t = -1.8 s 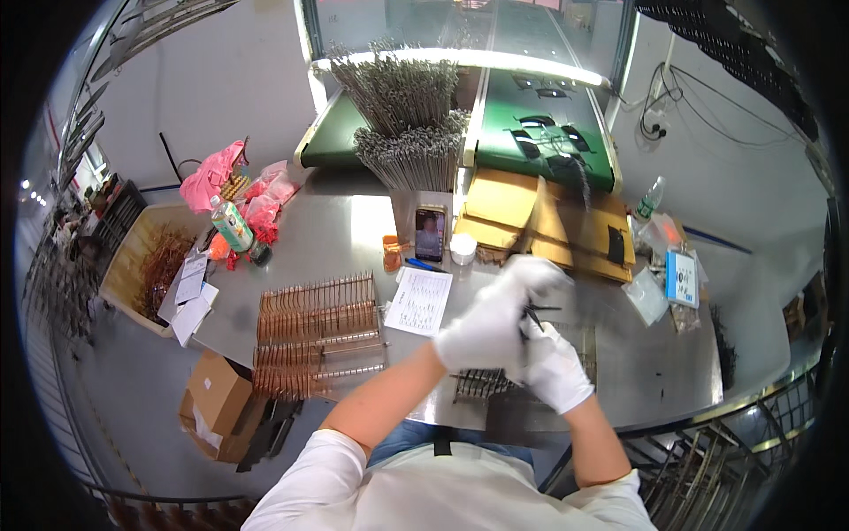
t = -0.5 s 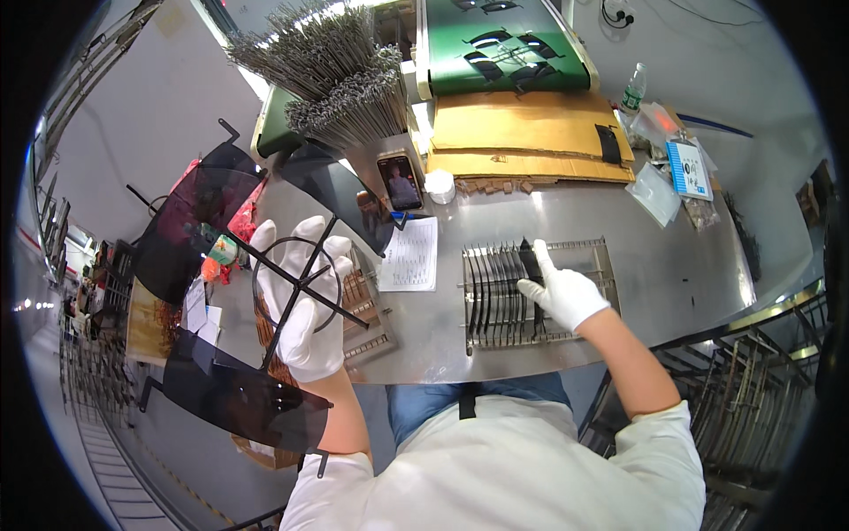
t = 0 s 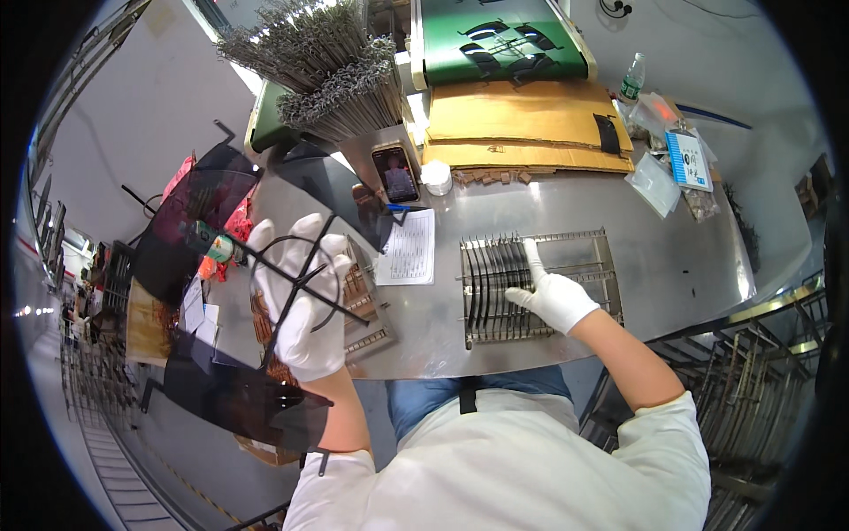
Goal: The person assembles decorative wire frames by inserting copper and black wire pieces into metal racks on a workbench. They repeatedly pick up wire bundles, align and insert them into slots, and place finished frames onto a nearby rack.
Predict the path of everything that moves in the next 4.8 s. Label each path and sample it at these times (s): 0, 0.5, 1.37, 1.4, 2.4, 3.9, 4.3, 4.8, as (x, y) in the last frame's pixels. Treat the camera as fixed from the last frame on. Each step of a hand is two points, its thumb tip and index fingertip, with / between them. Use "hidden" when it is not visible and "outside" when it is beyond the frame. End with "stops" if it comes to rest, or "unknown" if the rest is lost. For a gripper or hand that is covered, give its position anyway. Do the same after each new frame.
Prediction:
black plastic cross-and-ring sprue: (299, 283) (380, 323) (309, 311) (310, 310) (317, 305) (370, 344) (445, 394) (177, 271)
dark curved visor lens: (334, 192) (491, 266) (539, 261) (538, 261) (538, 263) hidden hidden hidden
dark curved visor lens: (192, 222) (291, 210) (238, 217) (242, 217) (254, 210) (539, 270) hidden hidden
dark curved visor lens: (241, 396) (265, 347) (234, 376) (235, 376) (239, 368) (276, 276) (445, 304) (576, 259)
left hand: (301, 288)/(269, 224) (363, 288)/(385, 278) (292, 341)/(291, 249) (292, 339)/(293, 248) (295, 334)/(299, 244) (310, 317)/(418, 330) (475, 362)/(470, 403) (188, 267)/(187, 207)
right hand: (512, 296)/(537, 235) (509, 321)/(488, 279) (536, 274)/(530, 281) (535, 273)/(529, 280) (529, 278)/(528, 283) (533, 280)/(552, 258) (495, 328)/(465, 260) (577, 266)/(563, 282)

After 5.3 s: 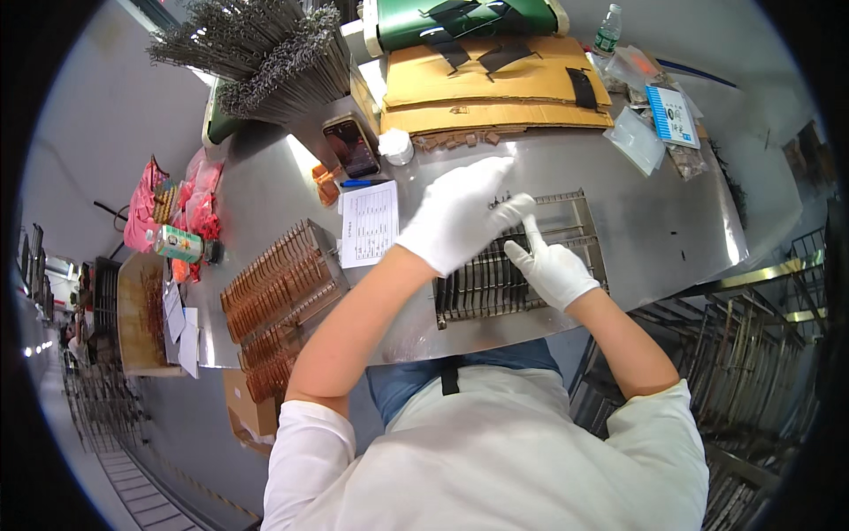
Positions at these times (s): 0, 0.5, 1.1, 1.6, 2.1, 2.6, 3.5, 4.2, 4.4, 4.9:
black plastic cross-and-ring sprue: (478, 32) (478, 32) (478, 32) (478, 32) (478, 32) (478, 32) (484, 59) (525, 205) (536, 252) (298, 236)
dark curved visor lens: (505, 56) (505, 56) (505, 56) (505, 56) (505, 56) (505, 56) (499, 97) (540, 295) (577, 324) (535, 224)
dark curved visor lens: (509, 19) (509, 19) (509, 19) (509, 19) (509, 19) (509, 19) (519, 50) (574, 78) (647, 130) (341, 146)
dark curved visor lens: (451, 11) (451, 11) (451, 11) (451, 11) (451, 11) (451, 11) (442, 37) (454, 56) (434, 140) (195, 156)
dark curved visor lens: (447, 48) (447, 48) (447, 48) (447, 48) (447, 48) (447, 48) (437, 76) (448, 400) (468, 475) (228, 348)
left hand: (523, 205)/(509, 163) (550, 237)/(531, 177) (553, 279)/(542, 203) (554, 278)/(542, 198) (541, 278)/(527, 206) (540, 276)/(525, 191) (535, 278)/(524, 209) (582, 237)/(559, 143) (566, 249)/(599, 174) (309, 260)/(268, 165)
right hand: (511, 248)/(533, 217) (525, 266)/(527, 246) (564, 260)/(568, 247) (565, 260)/(567, 245) (570, 299)/(563, 234) (568, 295)/(557, 235) (530, 115)/(516, 93) (591, 247)/(581, 201) (552, 248)/(537, 201) (540, 227)/(528, 219)

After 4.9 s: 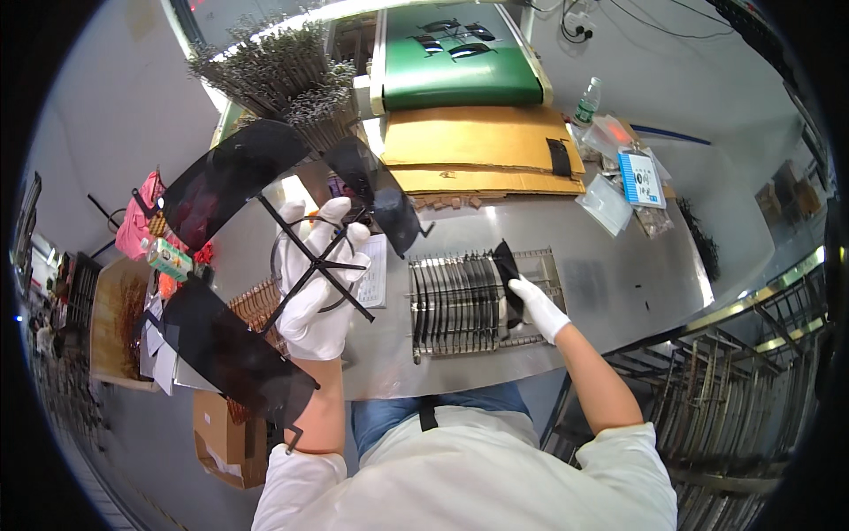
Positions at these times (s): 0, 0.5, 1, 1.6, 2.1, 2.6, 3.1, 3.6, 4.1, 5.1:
black plastic cross-and-ring sprue: (317, 263) (339, 263) (417, 302) (284, 297) (278, 301) (291, 308) (309, 355) (317, 347) (338, 345) (397, 398)
dark curved visor lens: (378, 195) (405, 193) (485, 296) (511, 280) (508, 299) hidden hidden hidden hidden hidden
dark curved visor lens: (232, 177) (243, 168) (348, 162) (251, 170) (247, 179) (282, 184) (506, 236) (524, 276) (512, 285) hidden
dark curved visor lens: (236, 352) (238, 357) (281, 305) (172, 324) (173, 328) (177, 314) (229, 256) (231, 260) (255, 257) (526, 249)
left hand: (329, 281)/(299, 199) (353, 285)/(319, 195) (398, 288)/(439, 248) (241, 313)/(287, 226) (225, 314)/(275, 233) (235, 304)/(312, 244) (239, 318)/(360, 356) (244, 308)/(358, 336) (272, 297)/(382, 337) (426, 387)/(423, 389)
right hand: (512, 282)/(502, 276) (491, 292)/(508, 271) (481, 308)/(466, 277) (502, 288)/(502, 295) (467, 278)/(487, 221) (456, 264)/(472, 202) (504, 284)/(493, 251) (522, 282)/(508, 297) (505, 292)/(525, 262) (523, 304)/(507, 295)

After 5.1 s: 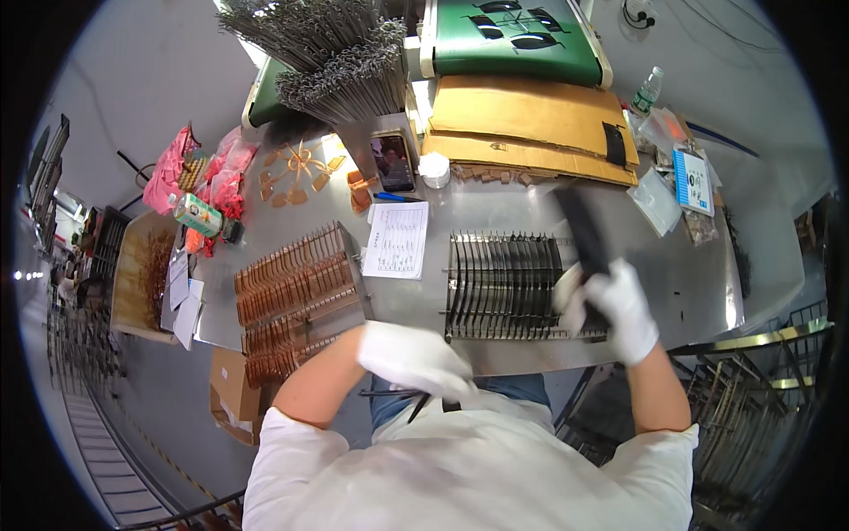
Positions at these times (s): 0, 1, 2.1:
dark curved visor lens: (586, 246) (566, 286) hidden
left hand: (457, 379)/(452, 377) (435, 228)/(441, 200) (296, 179)/(294, 178)
right hand: (570, 301)/(553, 287) (547, 281)/(572, 249) (526, 279)/(538, 229)

